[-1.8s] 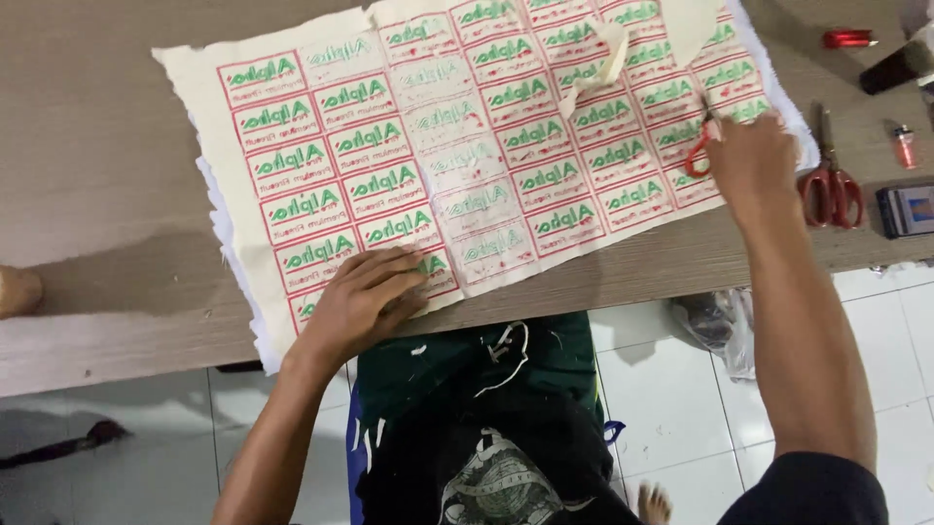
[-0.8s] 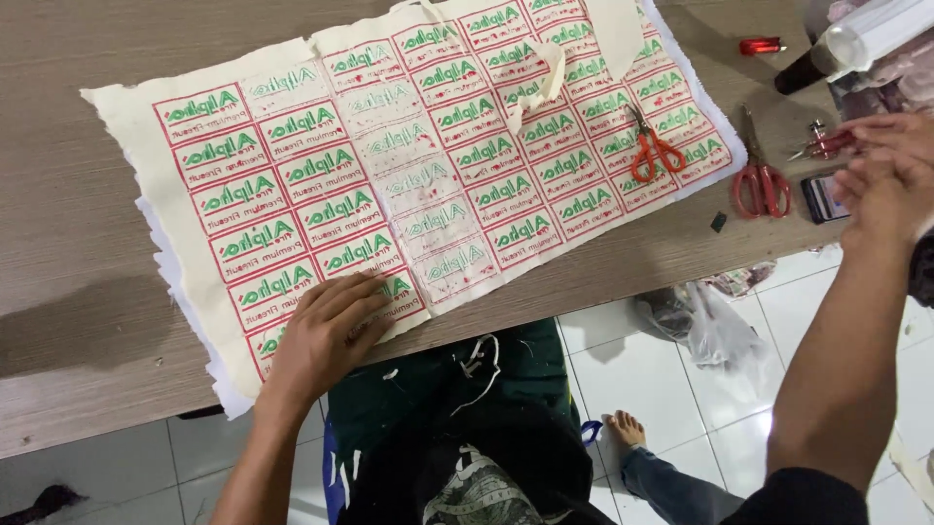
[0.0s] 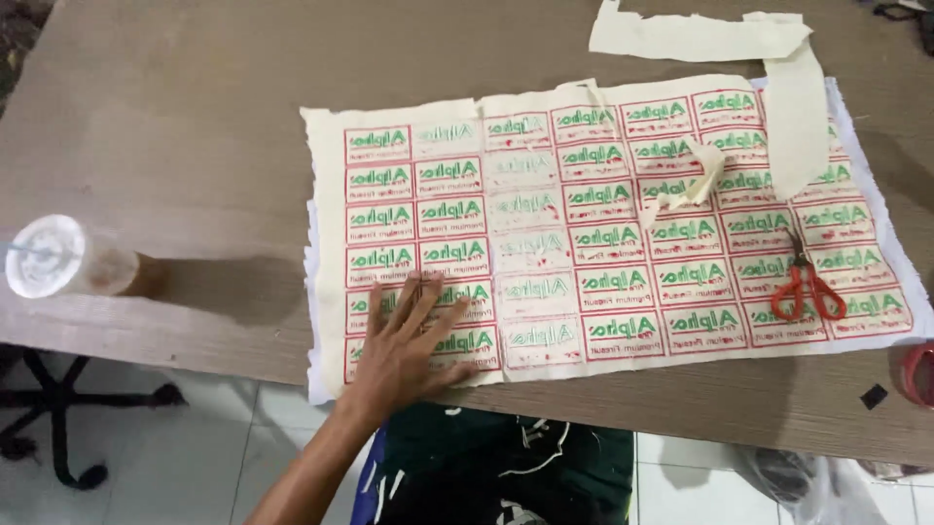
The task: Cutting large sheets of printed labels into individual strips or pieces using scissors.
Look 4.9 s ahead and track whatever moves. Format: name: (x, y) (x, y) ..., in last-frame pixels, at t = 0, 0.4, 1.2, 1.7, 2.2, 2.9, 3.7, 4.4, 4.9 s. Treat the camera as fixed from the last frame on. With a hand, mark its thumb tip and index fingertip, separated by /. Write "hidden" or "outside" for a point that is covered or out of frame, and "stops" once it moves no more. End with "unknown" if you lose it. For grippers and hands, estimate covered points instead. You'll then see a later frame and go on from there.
printed label sheet: (584, 233) (552, 255) (566, 239) (526, 231) (519, 227) (512, 214) (510, 213) (511, 213) (516, 219)
small orange-handled scissors: (804, 283) (843, 273) (912, 259) (912, 259) (912, 259) hidden hidden hidden hidden
red thread snips: outside (890, 276) (879, 277) (514, 415) (501, 360) (504, 348) (503, 341) (500, 332) (532, 409)
left hand: (484, 370)/(472, 298) (475, 377)/(466, 282) (483, 385)/(465, 281) (448, 366)/(465, 341) (452, 367)/(469, 339) (440, 357)/(465, 337) (440, 350)/(465, 335) (439, 346)/(465, 333) (450, 364)/(472, 334)
right hand: (876, 310)/(907, 295) (868, 272)/(900, 277) (865, 280)/(880, 248) (521, 407)/(491, 430) (507, 357)/(487, 385) (508, 340)/(491, 369) (510, 335)/(482, 363) (506, 314)/(475, 338) (561, 387)/(508, 403)

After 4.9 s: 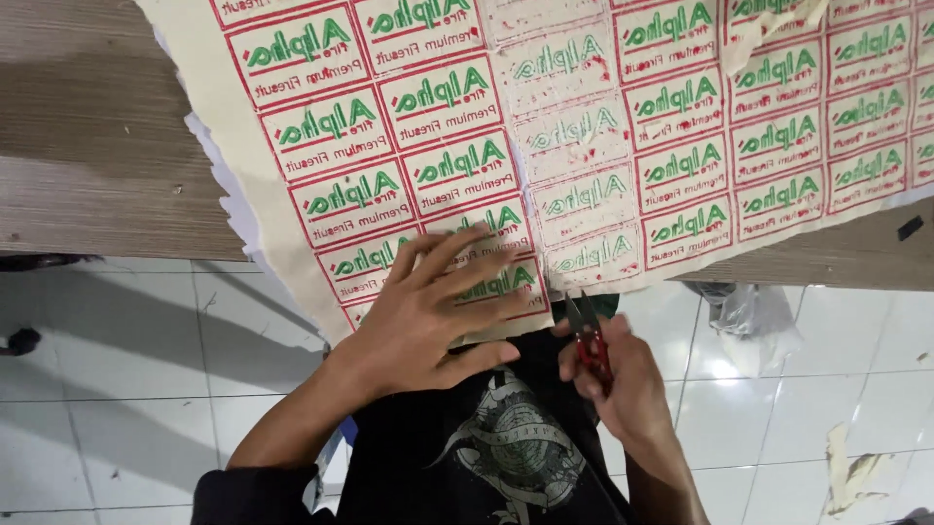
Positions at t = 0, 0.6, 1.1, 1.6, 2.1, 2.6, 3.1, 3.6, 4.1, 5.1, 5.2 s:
printed label sheet: (569, 114) (580, 115) (573, 109) (567, 107) (568, 95) (570, 92) (570, 91) (569, 91) (571, 92) (554, 94) (559, 98)
red thread snips: (588, 338) (554, 286) (551, 268) (550, 261) (560, 283) (547, 236) (547, 244) (544, 236) (538, 219) (545, 225) (537, 200)
left hand: (515, 353)/(529, 300) (514, 341)/(528, 254) (503, 325)/(527, 253) (495, 323)/(525, 254) (483, 321)/(520, 258) (482, 320)/(519, 256) (477, 316)/(518, 256) (472, 317)/(516, 260) (468, 317)/(513, 259) (458, 315)/(502, 263) (459, 313)/(504, 266)
right hand: (622, 312)/(556, 334) (561, 281)/(547, 316) (559, 270)/(543, 306) (554, 262)/(555, 306) (567, 267)/(552, 295) (551, 240)/(545, 281) (552, 247)/(543, 293) (554, 244)/(539, 287) (546, 217)/(514, 231) (553, 202)/(531, 238) (545, 187)/(524, 230)

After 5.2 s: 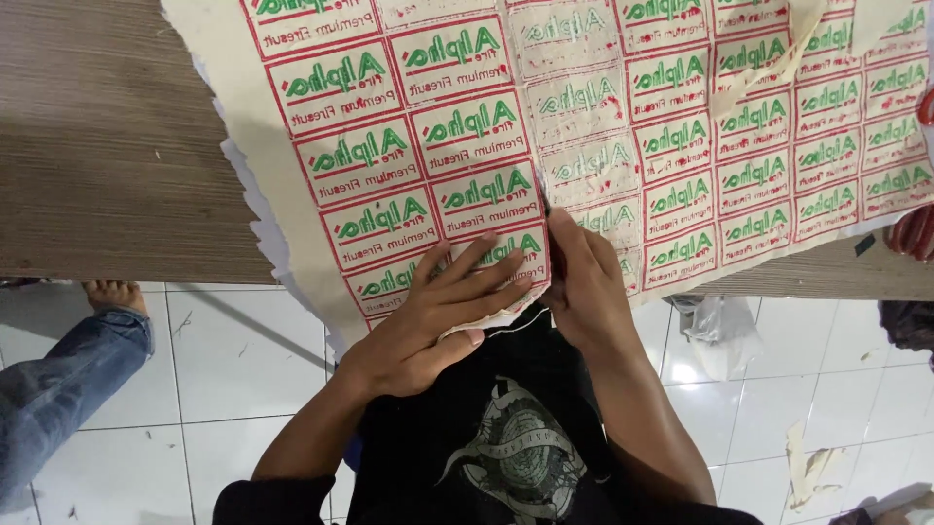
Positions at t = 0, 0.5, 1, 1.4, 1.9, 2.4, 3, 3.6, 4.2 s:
red thread snips: (550, 222) (541, 187) (544, 192) (542, 193) (541, 179) (543, 189) (542, 194) (538, 177) (538, 172)
right hand: (558, 210)/(538, 250) (548, 189)/(513, 203) (554, 196)/(515, 213) (553, 201)/(516, 215) (550, 183)/(520, 209) (555, 197)/(517, 214) (549, 196)/(522, 224) (548, 183)/(514, 208) (548, 175)/(514, 202)

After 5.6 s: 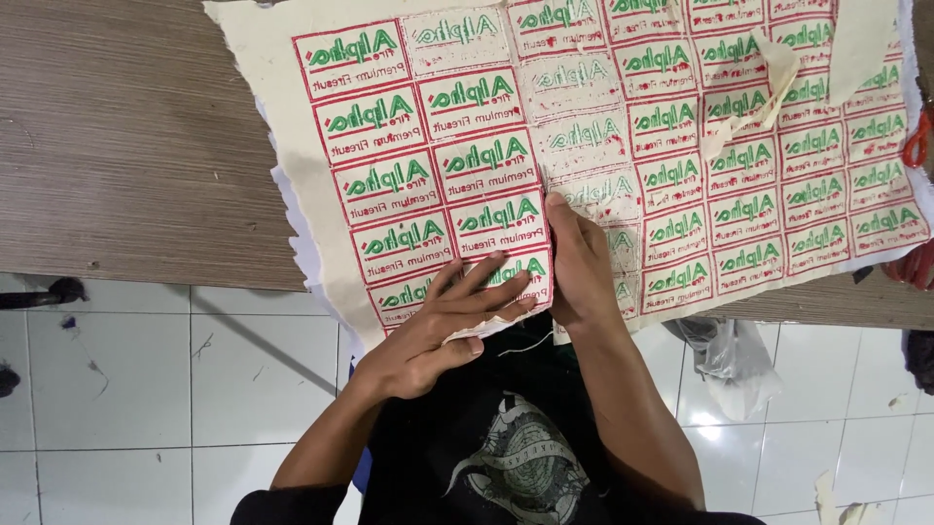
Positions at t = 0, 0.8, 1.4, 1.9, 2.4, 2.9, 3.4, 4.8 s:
red thread snips: (547, 187) (543, 173) (540, 160) (538, 149) (537, 142) (538, 133) (535, 130) (529, 111)
right hand: (552, 195)/(521, 220) (551, 179)/(524, 206) (545, 164)/(527, 192) (541, 152)/(516, 194) (543, 146)/(521, 191) (553, 138)/(523, 184) (538, 130)/(517, 170) (537, 112)/(513, 153)

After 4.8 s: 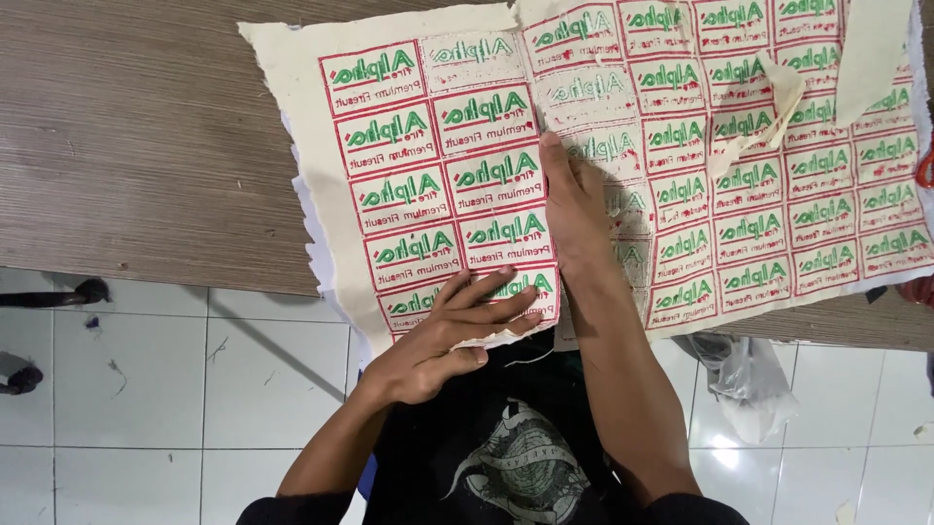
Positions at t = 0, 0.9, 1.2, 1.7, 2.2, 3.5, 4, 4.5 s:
printed label sheet: (613, 171) (621, 171) (622, 168) (623, 169) (625, 170) (647, 140) (663, 139) (691, 134)
red thread snips: (541, 128) (540, 115) (541, 114) (543, 107) (538, 100) (591, 113) (580, 137) (602, 87)
left hand: (493, 355)/(538, 321) (491, 359)/(539, 326) (489, 359)/(534, 327) (487, 362)/(527, 335) (481, 365)/(530, 334) (532, 14)/outside (542, 40)/outside (579, 89)/(565, 42)
right hand: (549, 128)/(524, 168) (547, 117)/(519, 160) (540, 115)/(528, 152) (544, 108)/(511, 145) (547, 101)/(514, 137) (611, 104)/(561, 149) (590, 97)/(562, 153) (619, 64)/(569, 116)

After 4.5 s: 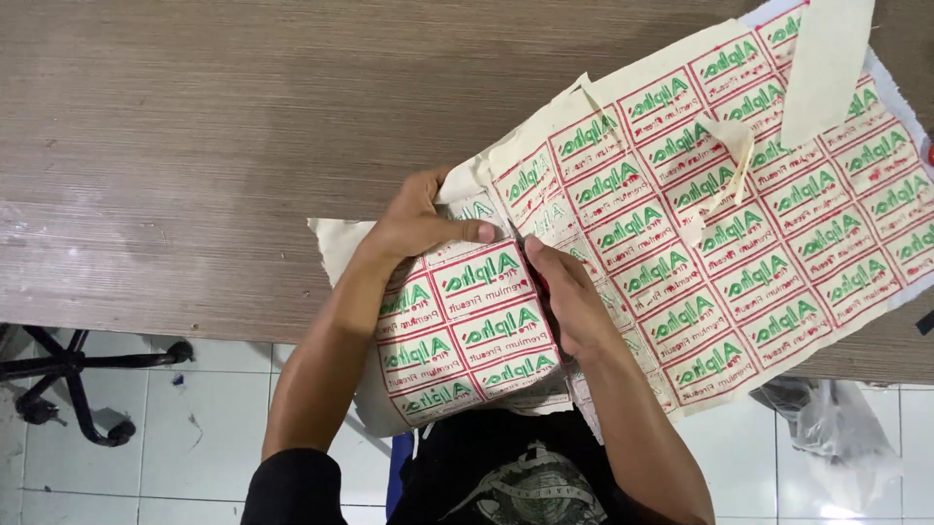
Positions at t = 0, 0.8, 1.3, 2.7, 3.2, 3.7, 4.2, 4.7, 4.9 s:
left hand: (505, 246)/(489, 201) (502, 245)/(487, 211) (504, 252)/(490, 210) (498, 233)/(484, 220) (497, 222)/(465, 235) (492, 215)/(455, 237) stops
right hand: (525, 226)/(504, 271) (530, 239)/(516, 277) (524, 229)/(510, 280) (533, 248)/(524, 296) (521, 239)/(515, 291) (531, 247)/(521, 298) (526, 246)/(526, 293) (517, 236)/(528, 263) (514, 236)/(510, 268)

